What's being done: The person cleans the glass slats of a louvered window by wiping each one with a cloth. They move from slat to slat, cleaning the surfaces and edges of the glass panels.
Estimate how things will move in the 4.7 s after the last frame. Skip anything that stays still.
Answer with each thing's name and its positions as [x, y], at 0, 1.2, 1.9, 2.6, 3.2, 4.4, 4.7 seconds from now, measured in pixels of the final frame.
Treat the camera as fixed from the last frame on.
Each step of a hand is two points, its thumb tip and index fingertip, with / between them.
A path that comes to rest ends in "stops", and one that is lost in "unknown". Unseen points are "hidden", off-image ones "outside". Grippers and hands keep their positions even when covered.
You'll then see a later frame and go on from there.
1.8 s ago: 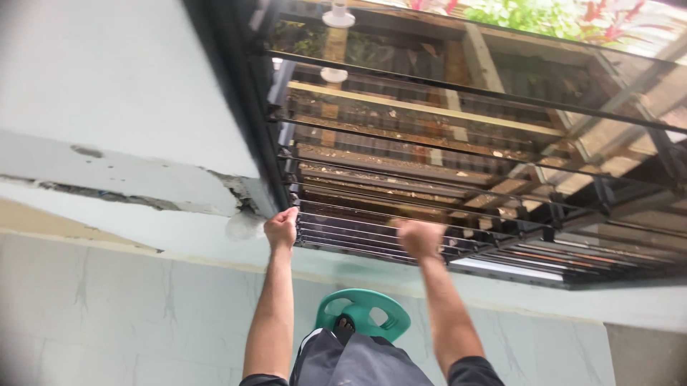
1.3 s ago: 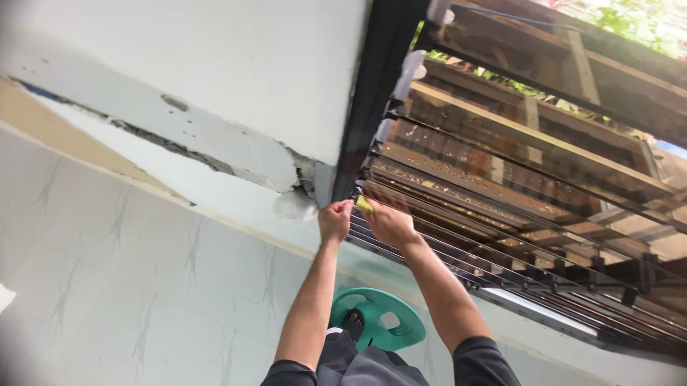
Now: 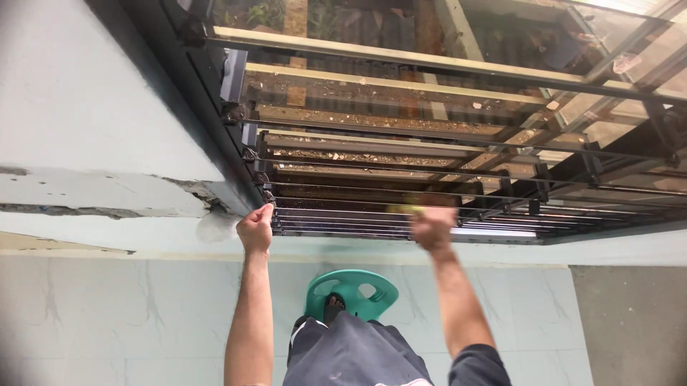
yellow-green cleaning cloth: [408, 210] [369, 229] [296, 195] [297, 197] [473, 197] [483, 209] [480, 208]
left hand: [269, 204]/[270, 203] [273, 200]/[271, 199] [261, 191]/[257, 187] [264, 194]/[263, 191] [261, 196]/[259, 194] [266, 192]/[264, 190] [255, 187]/[258, 187]
right hand: [411, 206]/[408, 210] [375, 237]/[370, 221] [299, 209]/[297, 182] [290, 222]/[284, 193] [431, 193]/[436, 190] [484, 210]/[477, 202] [467, 223]/[473, 200]

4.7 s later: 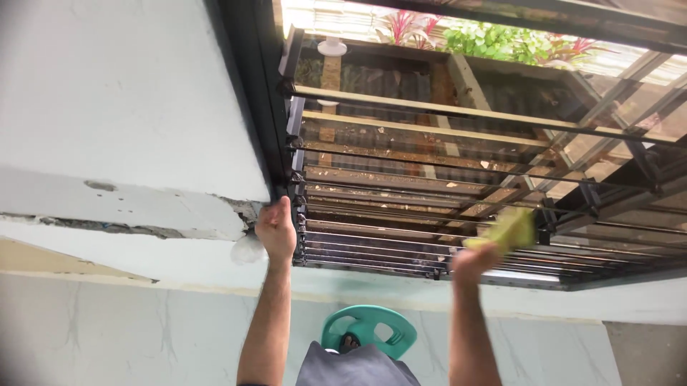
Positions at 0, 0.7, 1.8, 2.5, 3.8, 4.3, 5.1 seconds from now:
yellow-green cleaning cloth: [507, 231] [366, 202] [322, 200] [408, 210] [386, 203] [372, 194] [387, 192]
left hand: [286, 201]/[288, 201] [289, 202]/[289, 200] [293, 197]/[291, 195] [293, 200]/[291, 200] [290, 198]/[292, 194] [294, 194]/[298, 195] [296, 191]/[300, 191]
right hand: [495, 245]/[499, 222] [378, 208]/[384, 210] [330, 205]/[335, 198] [410, 216]/[415, 204] [372, 220]/[381, 196] [375, 206]/[376, 194] [396, 197]/[384, 197]

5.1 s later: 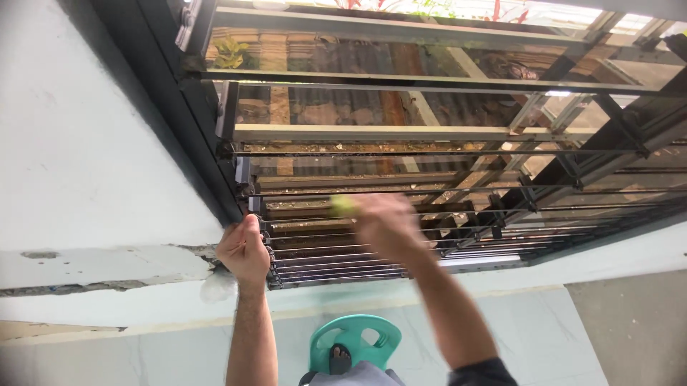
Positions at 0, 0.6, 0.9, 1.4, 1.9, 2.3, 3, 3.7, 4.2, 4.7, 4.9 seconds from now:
yellow-green cleaning cloth: [343, 206] [292, 213] [471, 192] [266, 210] [492, 189] [430, 190] [559, 176] [350, 333] [339, 340] [354, 346] [350, 341]
left hand: [251, 219]/[257, 218] [249, 216]/[258, 216] [250, 216]/[260, 217] [244, 216]/[254, 212] [242, 212]/[247, 213] [241, 206]/[238, 194] [257, 197]/[261, 194] [334, 322]/[338, 323] [325, 330]/[326, 327] [348, 331]/[355, 326] [344, 327]/[350, 321]
right hand: [352, 210]/[342, 211] [303, 219]/[283, 205] [467, 191]/[468, 188] [244, 240]/[242, 209] [480, 197]/[486, 191] [400, 206]/[412, 174] [557, 194]/[556, 179] [371, 316]/[349, 317] [388, 299]/[369, 304] [428, 274]/[420, 275] [505, 243]/[492, 239]

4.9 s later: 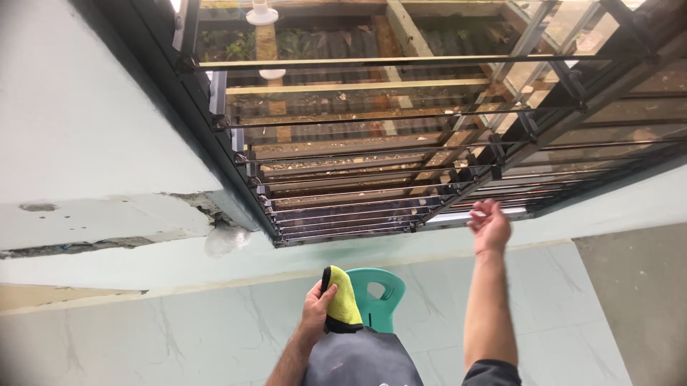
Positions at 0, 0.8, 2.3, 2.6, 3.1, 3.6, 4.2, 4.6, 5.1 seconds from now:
yellow-green cleaning cloth: [340, 298] [351, 279] [420, 245] [335, 218] [337, 221] [324, 220] [378, 208] [351, 216] [405, 210]
tinted glass louver slats: [370, 102] [401, 89] [399, 98] stops
left hand: [334, 285]/[341, 280] [341, 265]/[345, 260] [327, 256]/[326, 258] [294, 228]/[297, 231] [287, 221]/[291, 222] [285, 219]/[287, 222] [279, 217]/[274, 210] stops
right hand: [499, 203]/[486, 200] [550, 157]/[544, 169] [426, 235]/[428, 232] [331, 222]/[336, 211] [339, 228]/[342, 213] [323, 227]/[325, 210] [378, 215]/[380, 212] [334, 236]/[344, 208] [384, 228]/[399, 199]

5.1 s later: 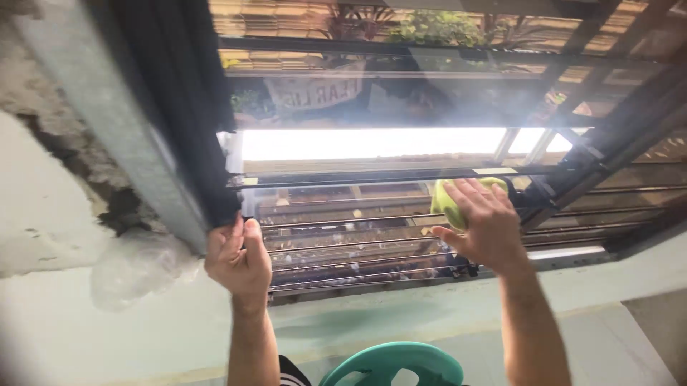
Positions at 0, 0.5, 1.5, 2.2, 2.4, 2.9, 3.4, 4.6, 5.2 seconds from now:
yellow-green cleaning cloth: [462, 198] [466, 201] [320, 223] [261, 233] [279, 232] [380, 218] [474, 197] [455, 204] [311, 220]
left hand: [249, 224]/[241, 213] [247, 231]/[241, 218] [251, 234]/[243, 218] [245, 234]/[237, 219] [248, 236]/[241, 219] [244, 236]/[236, 220] [240, 238]/[234, 219] [249, 231]/[245, 214] [250, 229]/[245, 212]
right hand: [429, 234]/[447, 184] [471, 206]/[464, 214] [316, 249]/[328, 204] [248, 260]/[256, 208] [269, 257]/[278, 207] [367, 243]/[392, 203] [459, 204]/[473, 191] [450, 212]/[462, 192] [299, 258]/[307, 208]

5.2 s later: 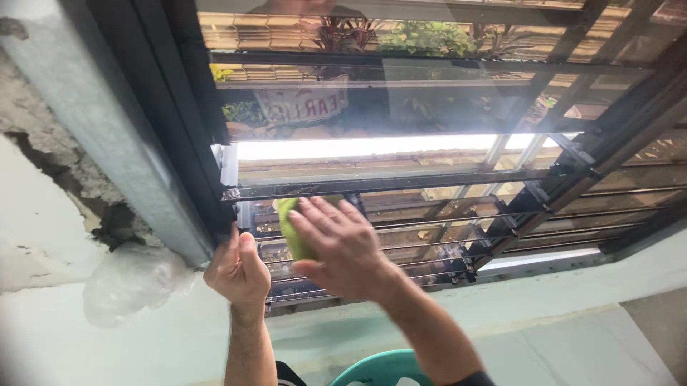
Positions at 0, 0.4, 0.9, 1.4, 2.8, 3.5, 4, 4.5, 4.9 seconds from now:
yellow-green cleaning cloth: [301, 225] [392, 193] [415, 195] [300, 234] [403, 208] [524, 191] [359, 213] [307, 215] [280, 209]
right hand: [291, 264]/[296, 213] [394, 200]/[403, 208] [409, 204]/[414, 178] [290, 289]/[282, 216] [567, 151]/[559, 155] [480, 173]/[505, 177] [366, 213]/[360, 205] [313, 215]/[308, 192] [279, 220]/[284, 194]

